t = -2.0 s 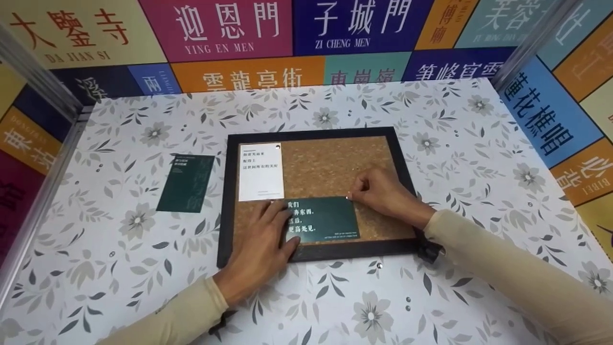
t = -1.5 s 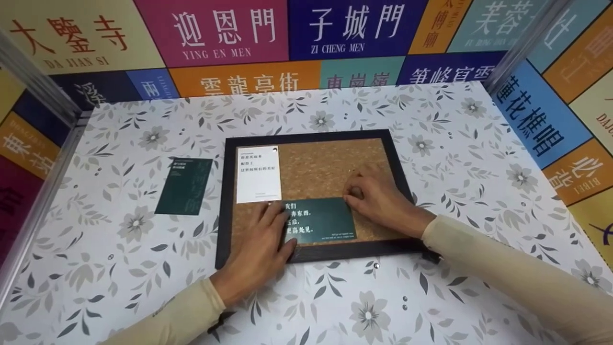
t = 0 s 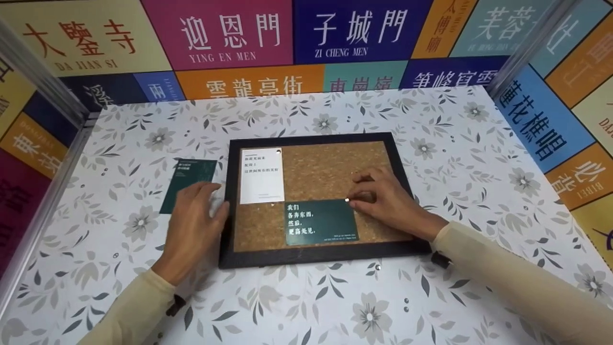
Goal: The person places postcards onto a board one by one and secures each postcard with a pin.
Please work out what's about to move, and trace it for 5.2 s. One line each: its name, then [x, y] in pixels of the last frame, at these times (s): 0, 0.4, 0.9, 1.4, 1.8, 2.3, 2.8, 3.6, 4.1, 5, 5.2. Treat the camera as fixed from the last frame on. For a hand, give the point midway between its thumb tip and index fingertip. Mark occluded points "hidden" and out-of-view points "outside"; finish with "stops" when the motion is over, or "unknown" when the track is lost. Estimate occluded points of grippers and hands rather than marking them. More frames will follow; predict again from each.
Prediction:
dark green postcard with vertical lettering: [189, 185] [189, 185] [190, 186] [191, 186] [189, 187] [183, 189] [178, 185] [191, 166] [227, 160] [278, 168] [286, 168]
left hand: [230, 190] [204, 185] [195, 183] [193, 185] [188, 190] [189, 200] [164, 188] [179, 169] [214, 164] [268, 166] [277, 168]

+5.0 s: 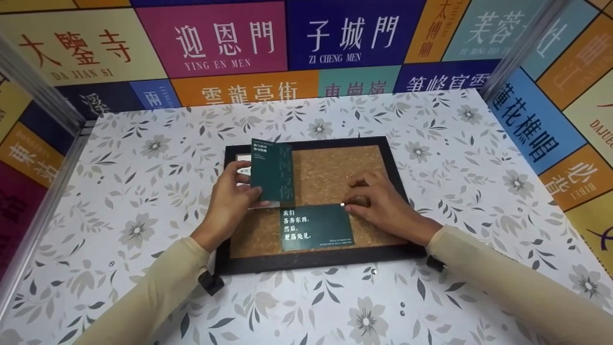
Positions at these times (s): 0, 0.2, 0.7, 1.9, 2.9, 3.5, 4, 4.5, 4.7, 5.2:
dark green postcard with vertical lettering: [273, 173] [281, 174] [288, 174] [303, 174] [318, 171] [324, 170] [320, 175] stops
left hand: [263, 172] [272, 173] [280, 173] [297, 172] [312, 168] [317, 167] [316, 179] stops

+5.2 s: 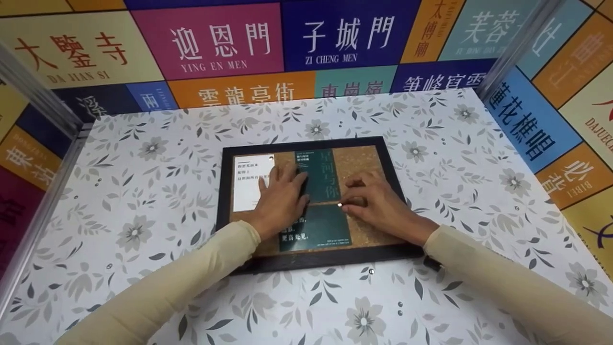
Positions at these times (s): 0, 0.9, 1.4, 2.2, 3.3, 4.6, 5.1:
right hand: [346, 203] [347, 202] [355, 205] [371, 258] [380, 270] stops

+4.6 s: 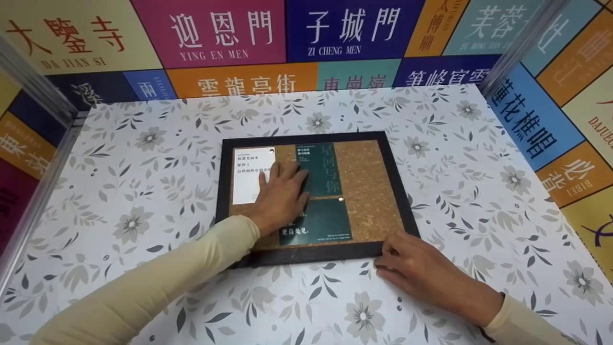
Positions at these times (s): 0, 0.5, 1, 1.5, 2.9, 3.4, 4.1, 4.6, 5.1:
silver thumbtack: [374, 266] [371, 265] [366, 245] [364, 227] [357, 184] [357, 174] [352, 165] [349, 164] [345, 160]
right hand: [381, 264] [378, 263] [374, 243] [370, 224] [365, 182] [364, 170] [359, 164] [357, 162] [354, 158]

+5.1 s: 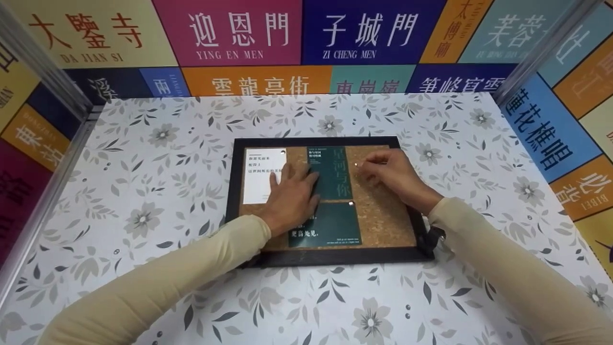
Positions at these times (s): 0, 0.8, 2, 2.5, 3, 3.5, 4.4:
silver thumbtack: [356, 164] [353, 157] [343, 147] stops
right hand: [366, 163] [362, 156] [350, 146] stops

